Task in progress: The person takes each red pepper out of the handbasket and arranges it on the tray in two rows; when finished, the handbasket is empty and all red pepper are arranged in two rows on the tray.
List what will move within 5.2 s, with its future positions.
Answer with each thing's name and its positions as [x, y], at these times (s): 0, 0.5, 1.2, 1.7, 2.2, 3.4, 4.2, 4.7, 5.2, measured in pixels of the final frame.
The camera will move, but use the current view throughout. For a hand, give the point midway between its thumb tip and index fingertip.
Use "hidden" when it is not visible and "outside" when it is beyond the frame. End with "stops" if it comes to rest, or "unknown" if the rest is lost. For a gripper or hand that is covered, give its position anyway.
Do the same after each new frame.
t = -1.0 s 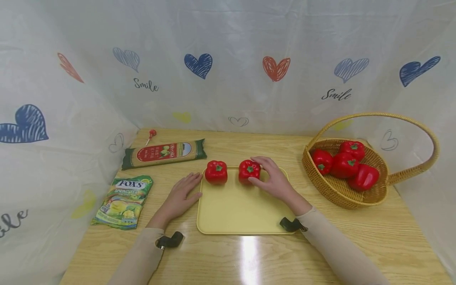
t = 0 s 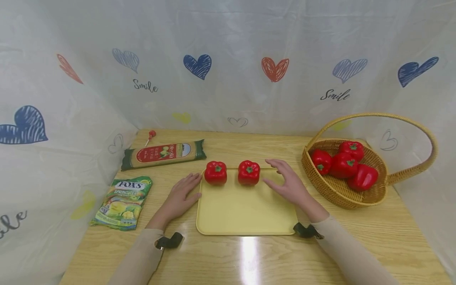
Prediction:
right hand: [263, 171] [278, 171] [302, 169] [319, 167] [333, 164] [346, 159] [343, 164] [340, 167] [340, 166]

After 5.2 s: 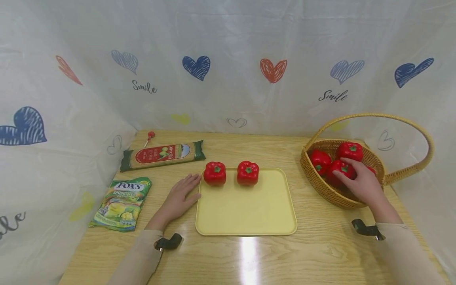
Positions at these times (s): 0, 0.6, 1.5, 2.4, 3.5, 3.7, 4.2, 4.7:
red bell pepper: [341, 172] [342, 172] [344, 172] [343, 172] [334, 173] [330, 173] [321, 176] [311, 178]

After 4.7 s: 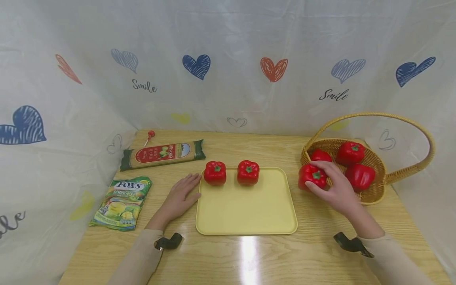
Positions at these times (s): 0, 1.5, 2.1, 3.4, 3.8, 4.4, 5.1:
red bell pepper: [312, 177] [286, 175] [281, 174] stops
right hand: [309, 175] [282, 172] [276, 171] [274, 171] [275, 171] [282, 170] [296, 166]

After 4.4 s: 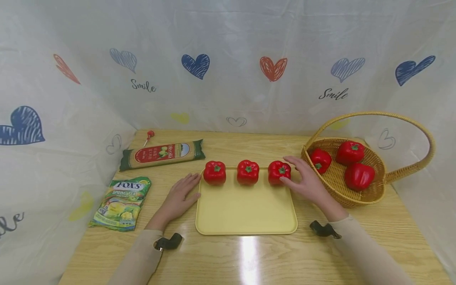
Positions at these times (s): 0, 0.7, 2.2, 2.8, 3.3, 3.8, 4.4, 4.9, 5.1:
right hand: [281, 169] [296, 166] [342, 143] [348, 138] [350, 142] [346, 147] stops

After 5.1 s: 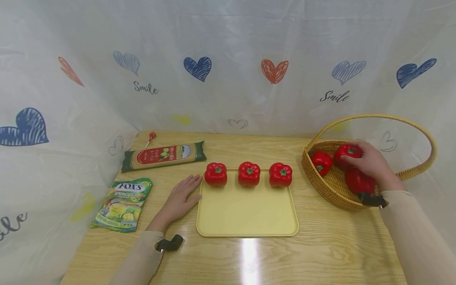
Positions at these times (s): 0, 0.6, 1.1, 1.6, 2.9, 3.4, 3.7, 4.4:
red bell pepper: [348, 155] [349, 155] [350, 156] [350, 158] [347, 163] [342, 166] [340, 168] [334, 173]
right hand: [345, 150] [347, 150] [349, 152] [348, 155] [344, 160] [341, 162] [339, 165] [331, 169]

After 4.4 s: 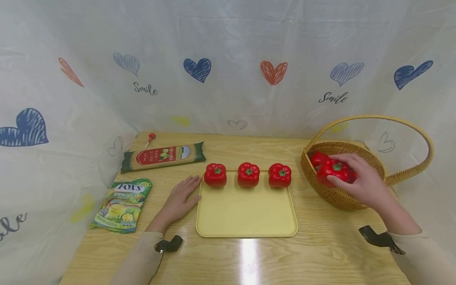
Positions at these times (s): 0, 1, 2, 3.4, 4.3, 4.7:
red bell pepper: [333, 173] [317, 182] [298, 192] [268, 196] [248, 198] [238, 198]
right hand: [330, 170] [312, 182] [293, 193] [262, 198] [241, 200] [231, 199]

